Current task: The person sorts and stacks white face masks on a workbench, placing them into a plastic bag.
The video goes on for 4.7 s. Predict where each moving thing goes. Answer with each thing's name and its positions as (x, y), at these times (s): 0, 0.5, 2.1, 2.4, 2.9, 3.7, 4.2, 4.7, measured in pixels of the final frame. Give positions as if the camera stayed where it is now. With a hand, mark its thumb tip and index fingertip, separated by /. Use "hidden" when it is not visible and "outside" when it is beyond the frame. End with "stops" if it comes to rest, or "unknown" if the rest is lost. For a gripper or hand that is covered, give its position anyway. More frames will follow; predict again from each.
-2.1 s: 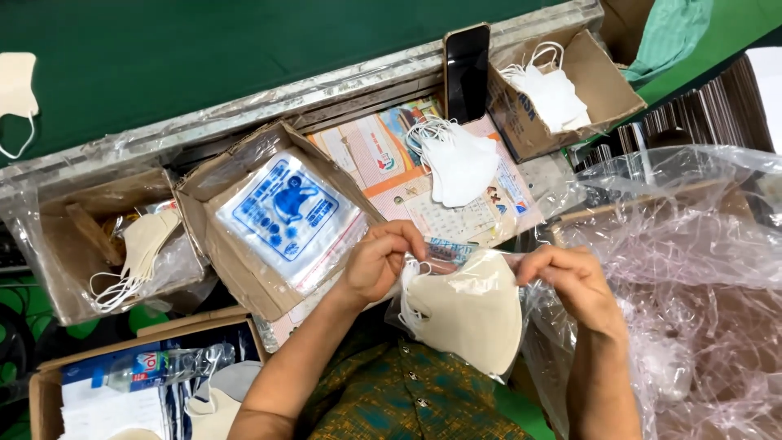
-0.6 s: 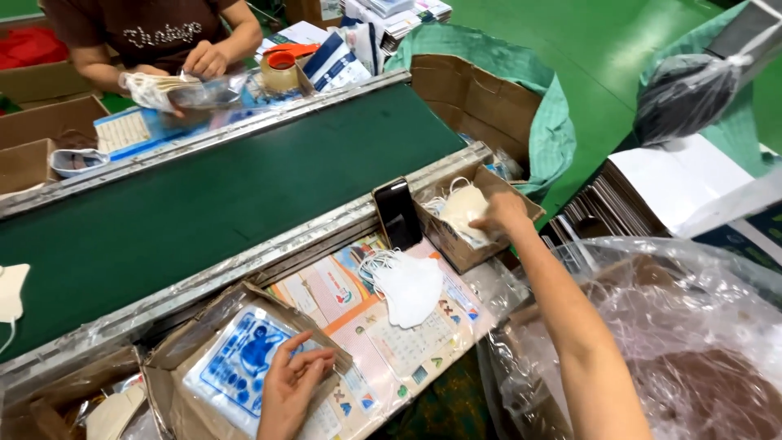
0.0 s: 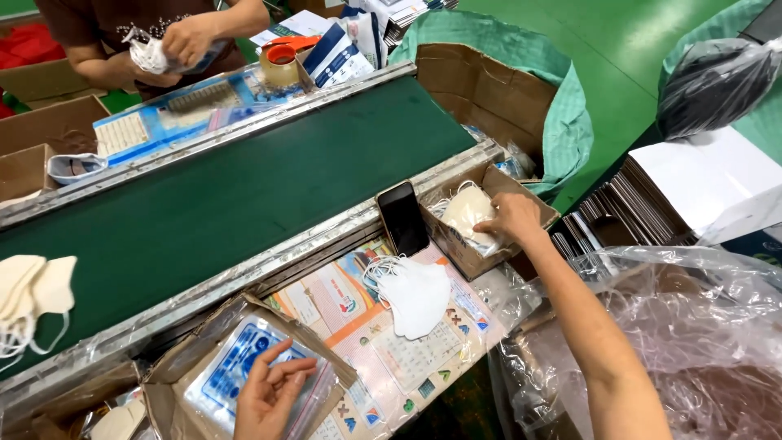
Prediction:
bagged pack of cream masks: (468, 214) (503, 155) hidden hidden hidden hidden hidden hidden
stack of cream face masks: (24, 291) (24, 291) (284, 331) (350, 412) (369, 380) (362, 435) outside (374, 411)
left hand: (297, 375)/(288, 343) (249, 373)/(236, 340) (279, 331)/(280, 314) (332, 410)/(324, 361) (380, 428)/(351, 376) outside/(340, 377) outside/(371, 403) (275, 392)/(272, 393)
right hand: (474, 229)/(494, 212) (535, 148)/(539, 150) (482, 353)/(488, 294) (384, 398)/(378, 341) (390, 389)/(400, 354) (381, 431)/(370, 403) outside/(366, 396) (382, 419)/(386, 393)

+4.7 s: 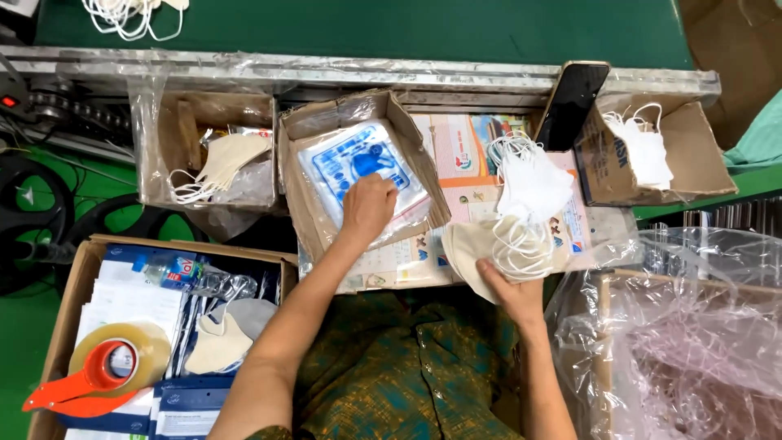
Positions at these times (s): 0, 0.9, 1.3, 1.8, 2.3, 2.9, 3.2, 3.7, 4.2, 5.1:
stack of cream face masks: (503, 251) (485, 231) (487, 235) (499, 225) (489, 260) (488, 294) (484, 307) (486, 277) (489, 290) (488, 148)
clear printed plastic bag: (362, 171) (415, 176) (462, 200) (499, 227) (491, 258) (493, 283) (489, 294) (490, 268) (493, 281) (488, 139)
left hand: (395, 192)/(392, 192) (435, 199)/(436, 194) (486, 242)/(500, 202) (501, 270)/(527, 207) (491, 260)/(504, 233) (498, 275)/(516, 222) (497, 293)/(523, 241) (493, 264)/(500, 210) (499, 270)/(515, 224) (397, 110)/(391, 83)
right hand: (483, 264)/(494, 248) (474, 240)/(487, 224) (511, 235)/(514, 224) (517, 259)/(524, 243) (520, 268)/(522, 253) (566, 257)/(572, 245) (540, 246)/(550, 243) (703, 407)/(710, 387) (554, 284)/(543, 265) (551, 139)/(567, 147)

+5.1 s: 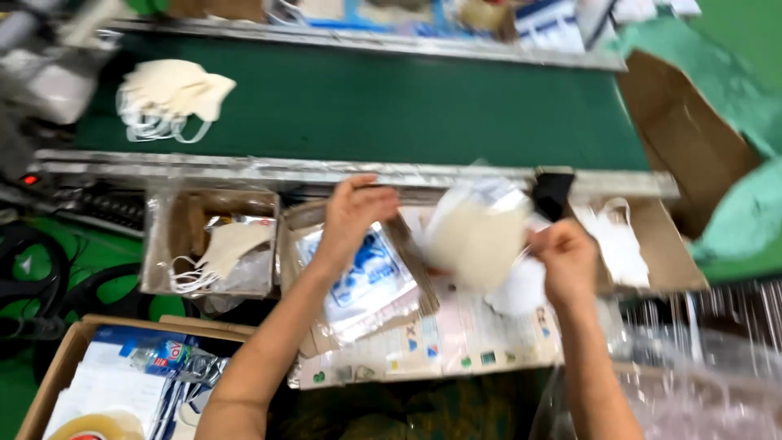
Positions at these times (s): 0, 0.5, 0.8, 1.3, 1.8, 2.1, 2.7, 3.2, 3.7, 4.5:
stack of cream face masks: (477, 238) (588, 112) stops
clear printed plastic bag: (477, 230) (589, 113) stops
stack of cream face masks: (171, 92) (171, 92) (250, 83) (367, 131) (486, 336) (536, 308) (490, 345) (469, 355) (480, 383) (489, 357)
left hand: (390, 209)/(385, 185) (339, 138)/(326, 109) (321, 110)/(275, 45) (357, 143)/(360, 128) (420, 289)/(434, 257) (450, 327)/(447, 281) (470, 369)/(475, 315) (468, 364)/(465, 307) (466, 388)/(490, 343) (415, 273)/(414, 269)
right hand: (532, 238)/(547, 247) (485, 248)/(478, 238) (485, 277)/(475, 266) (493, 269)/(494, 249) (516, 341)/(509, 288) (547, 315)/(563, 298) (492, 363)/(514, 328) (458, 360)/(473, 329) (464, 364)/(476, 315) (476, 367)/(485, 341)

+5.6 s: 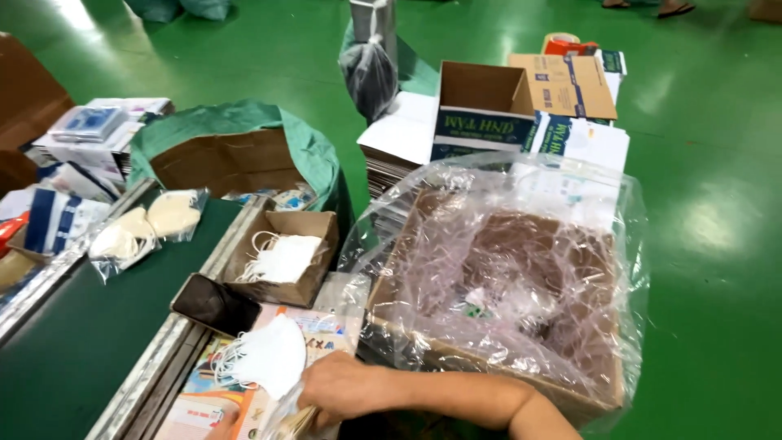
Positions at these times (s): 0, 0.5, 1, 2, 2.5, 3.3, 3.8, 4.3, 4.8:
stack of cream face masks: (291, 422) (289, 411) outside outside outside outside outside (87, 274) (87, 274)
clear printed plastic bag: (283, 416) (284, 409) (284, 422) outside outside outside outside (84, 276) (84, 276)
right hand: (325, 427)/(311, 410) (315, 428)/(309, 418) outside (306, 369)/(307, 362) (459, 270)/(454, 258) (359, 384)/(341, 387) (293, 406)/(311, 382) (230, 303)/(218, 301) (244, 337)/(238, 347)

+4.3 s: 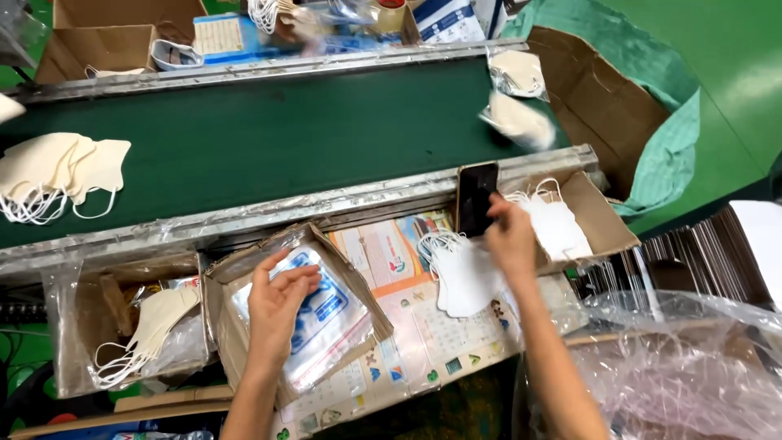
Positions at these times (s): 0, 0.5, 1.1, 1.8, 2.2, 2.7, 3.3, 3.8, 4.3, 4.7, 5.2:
stack of cream face masks: (61, 169) (61, 169) (61, 169) (144, 164) (255, 228) outside (356, 353) (348, 378) (402, 414) (404, 422) (408, 426)
left hand: (306, 278)/(290, 251) (327, 281)/(322, 253) (328, 268)/(328, 246) (195, 171)/(151, 142) (246, 239)/(250, 224) (344, 379)/(356, 326) (355, 375)/(345, 353) (345, 406)/(333, 377) (385, 429)/(366, 375) (410, 422)/(372, 360) (406, 433)/(404, 391)
right hand: (496, 223)/(492, 213) (477, 257)/(468, 259) (443, 320)/(434, 325) (422, 344)/(414, 348) (440, 327)/(440, 318) (477, 425)/(468, 377) (443, 331)/(451, 318) (452, 264)/(459, 265) (420, 427)/(418, 359) (408, 409)/(407, 383) (405, 407)/(418, 346)

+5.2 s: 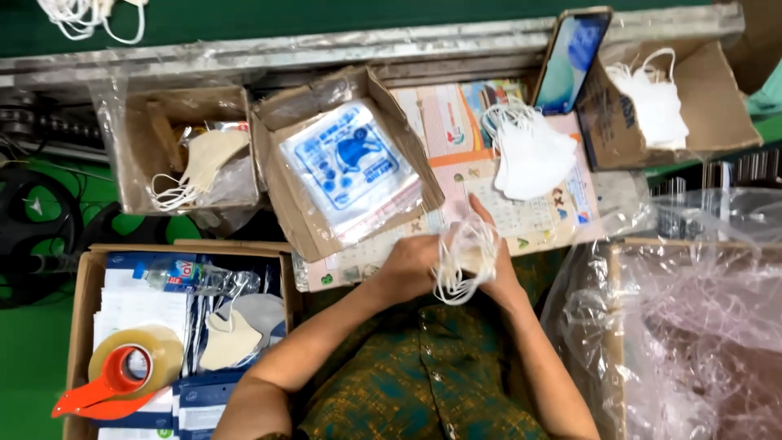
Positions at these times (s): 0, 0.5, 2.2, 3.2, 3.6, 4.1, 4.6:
stack of cream face masks: (464, 254) (496, 220) (487, 197) (466, 258) (465, 281) (489, 285) (483, 288)
clear printed plastic bag: (349, 165) (343, 158) hidden (469, 254) (466, 271) (489, 270) (488, 274)
left hand: (452, 270)/(456, 234) (388, 180)/(384, 173) (464, 234)/(463, 226) (463, 266)/(476, 240) (472, 264)/(485, 245) (487, 261)/(503, 206) (480, 275)/(498, 216)
right hand: (452, 252)/(474, 200) (465, 238)/(477, 218) (518, 196)/(517, 182) (489, 259)/(488, 242) (489, 274)/(487, 255) (539, 232)/(543, 216) (688, 257)/(695, 255)

